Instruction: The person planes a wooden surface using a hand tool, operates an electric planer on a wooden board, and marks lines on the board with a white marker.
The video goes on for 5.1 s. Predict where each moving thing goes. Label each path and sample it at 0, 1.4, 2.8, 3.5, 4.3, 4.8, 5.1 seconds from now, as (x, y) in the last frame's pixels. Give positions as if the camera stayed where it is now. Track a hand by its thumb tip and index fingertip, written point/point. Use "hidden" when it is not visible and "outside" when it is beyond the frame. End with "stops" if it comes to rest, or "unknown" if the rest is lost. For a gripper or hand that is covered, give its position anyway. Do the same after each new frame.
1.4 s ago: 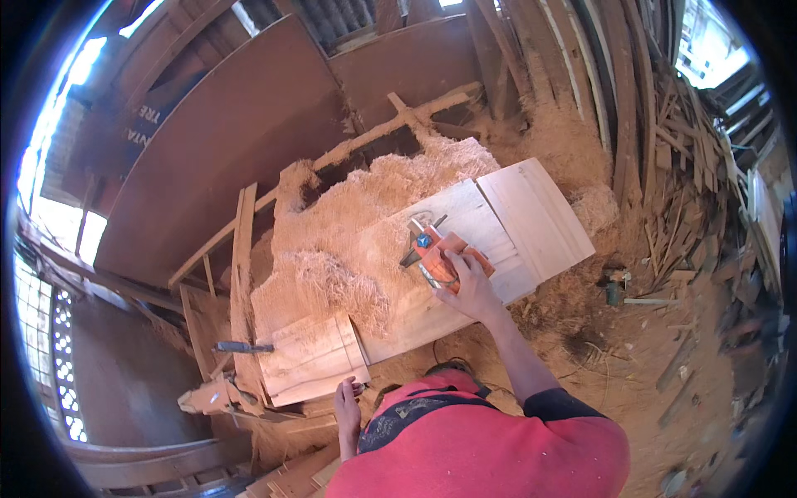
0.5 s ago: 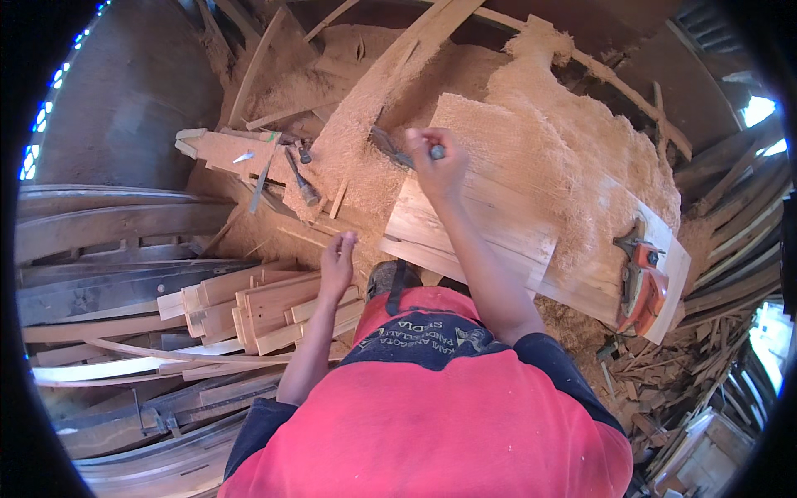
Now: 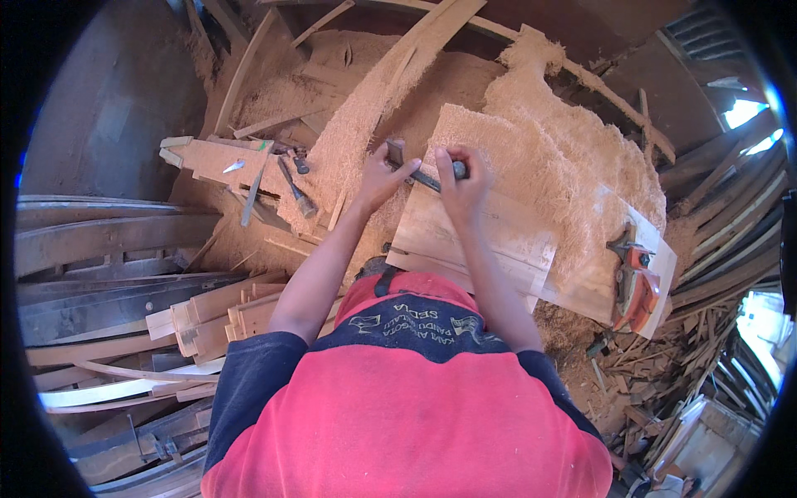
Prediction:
dark metal F-clamp: (423, 177) (412, 173) (329, 154) (337, 163) stops
short pale wooden panel: (476, 243) (476, 243) (476, 243) (523, 195) (496, 269) (418, 264) (389, 308)
left hand: (417, 158)/(402, 145) (405, 152)/(397, 156) (308, 146)/(306, 153) (422, 140)/(418, 136) (378, 312)/(388, 300) (369, 334)/(384, 322) (351, 357)/(339, 347)
right hand: (429, 149)/(436, 159) (440, 181)/(458, 161) (510, 298)/(502, 297) (604, 214)/(580, 225) (606, 267)/(575, 260) (529, 268)/(502, 248) (474, 323)/(469, 310)

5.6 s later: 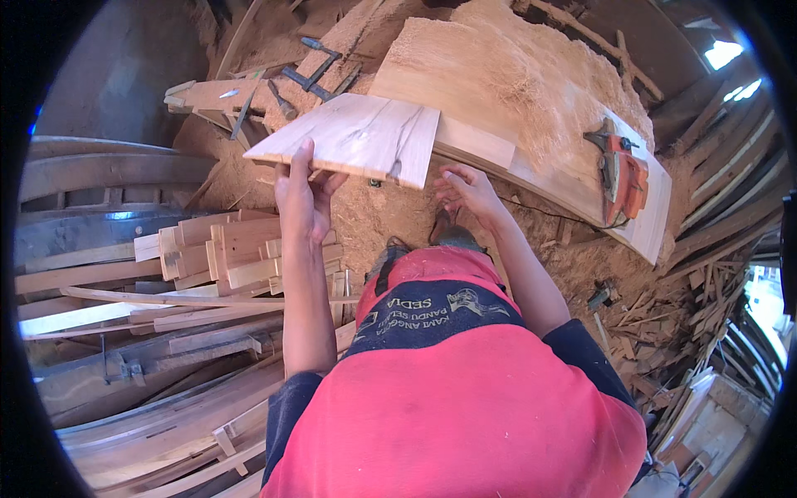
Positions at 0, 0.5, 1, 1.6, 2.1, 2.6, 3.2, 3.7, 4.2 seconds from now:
dark metal F-clamp: (316, 75) (316, 75) (316, 75) (316, 75) (316, 75) (326, 85) (332, 76) (331, 63) (355, 62)
short pale wooden panel: (359, 139) (358, 175) (419, 118) (424, 105) (434, 102) (445, 114) (440, 109) (410, 79) (410, 79)
left hand: (304, 145)/(307, 144) (285, 216)/(291, 205) (373, 161)/(358, 163) (371, 120)/(359, 127) (386, 109)/(375, 114) (313, 87)/(299, 96) (314, 66)/(313, 79) (319, 62)/(317, 76) (345, 53)/(342, 54)
right hand: (446, 173)/(441, 171) (459, 192)/(454, 192) (484, 141)/(479, 141) (455, 134)/(463, 129) (462, 134)/(476, 130) (472, 136)/(482, 130) (470, 128)/(487, 122) (348, 45)/(363, 27) (367, 51)/(375, 45)

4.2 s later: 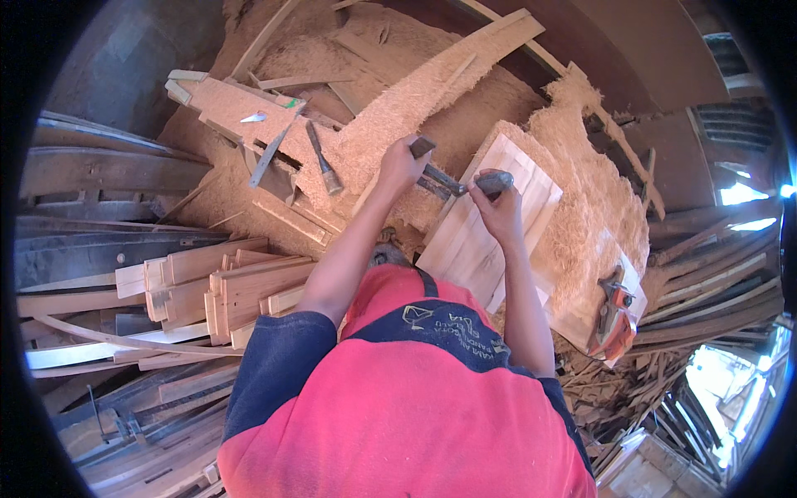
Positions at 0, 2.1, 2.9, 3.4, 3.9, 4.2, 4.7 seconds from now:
dark metal F-clamp: (445, 182) (485, 195) (481, 188) (485, 189) (492, 190) (493, 190) (500, 192)
short pale wooden panel: (489, 227) (485, 227) (479, 211) (487, 212) (497, 216) stops
left hand: (431, 154)/(424, 150) (483, 173)/(462, 172) (481, 169)/(460, 168) (484, 170)/(463, 167) (479, 169)/(458, 163) (486, 168)/(463, 163) (487, 169)/(465, 161)
right hand: (469, 187)/(479, 179) (498, 266)/(520, 264) (497, 251)/(521, 251) (500, 248)/(525, 247) (535, 210)/(559, 189) (529, 205)/(545, 188) (542, 200)/(553, 189)

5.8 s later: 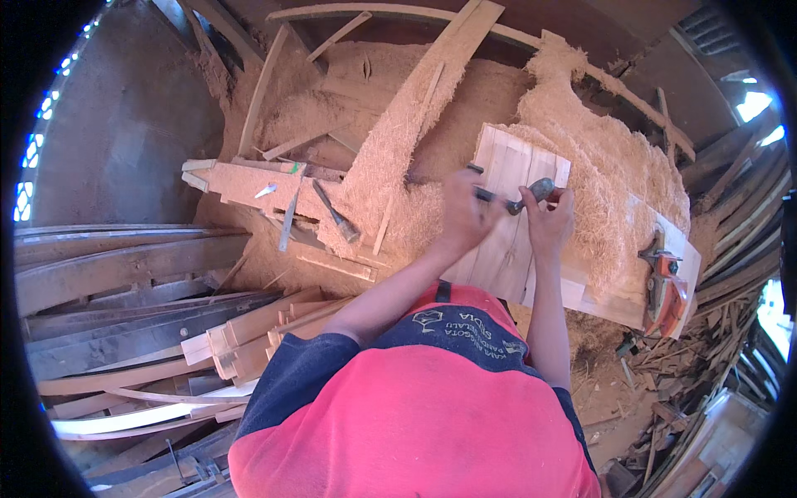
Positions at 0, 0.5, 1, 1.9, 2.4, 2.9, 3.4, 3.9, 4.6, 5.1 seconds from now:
orange electric planer: (665, 289) (665, 289) (665, 289) (665, 289) (665, 289) (667, 293) (650, 312) (553, 347) (535, 306) (479, 288)
dark metal F-clamp: (498, 199) (478, 191) (481, 194) (487, 193) (479, 190) (494, 201) stops
left hand: (504, 203)/(486, 180) (557, 206)/(542, 201) (562, 205)/(548, 195) (548, 185)/(535, 189) (538, 168)/(527, 178) (520, 255)/(497, 245) (637, 338)/(647, 318) (559, 362)/(567, 341) (503, 310)/(467, 308) (441, 291)/(415, 289)
right hand: (525, 192)/(549, 195) (540, 318)/(544, 321) (521, 356)/(525, 357) (532, 343)/(535, 343) (664, 327)/(675, 333) (667, 301)/(669, 296) (678, 316)/(657, 319) (571, 354)/(563, 334) (559, 327)/(556, 315) (500, 314)/(502, 298)

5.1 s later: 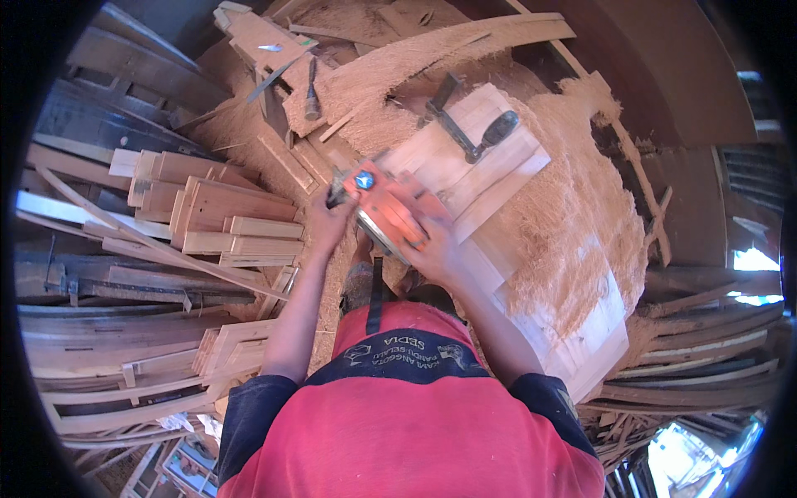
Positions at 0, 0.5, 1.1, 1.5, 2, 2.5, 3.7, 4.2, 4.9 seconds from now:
orange electric planer: (394, 209) (446, 271) (376, 196) (439, 266) (361, 190) (437, 267) (414, 245) (400, 224) (364, 192)
left hand: (356, 195)/(334, 185) (408, 258)/(377, 238) (345, 187)/(329, 183) (406, 256)/(373, 233) (328, 178)/(315, 170) (395, 256)/(368, 234) (378, 232)/(348, 214) (360, 216)/(346, 206) (329, 181)/(317, 172)
right hand: (400, 239)/(410, 226) (455, 306)/(463, 277) (387, 234)/(402, 221) (447, 304)/(457, 280) (372, 230)/(388, 216) (442, 310)/(459, 299) (422, 285)/(438, 275) (408, 266)/(419, 250) (375, 224)/(388, 213)

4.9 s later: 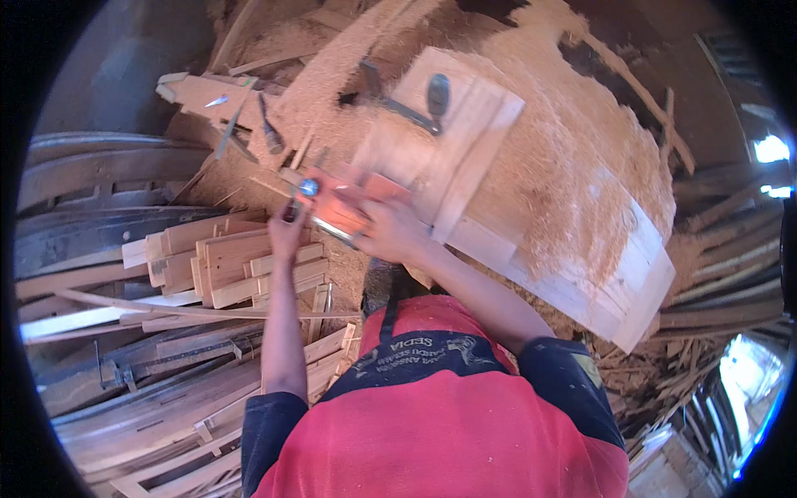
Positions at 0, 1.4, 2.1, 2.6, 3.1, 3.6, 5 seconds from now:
orange electric planer: (344, 207) (435, 258) (371, 232) (408, 245) (330, 221) (436, 260) (426, 241)
left hand: (311, 206)/(300, 200) (398, 255)/(369, 241) (329, 229)/(314, 217) (373, 242)/(345, 230) (291, 219)/(282, 207) (399, 253)/(367, 238) (395, 239)/(359, 224)
right hand: (358, 238)/(370, 221) (451, 296)/(465, 279) (388, 275)/(400, 256) (428, 286)/(441, 267) (352, 270)/(360, 247) (452, 312)/(464, 286) (452, 281)/(455, 257)

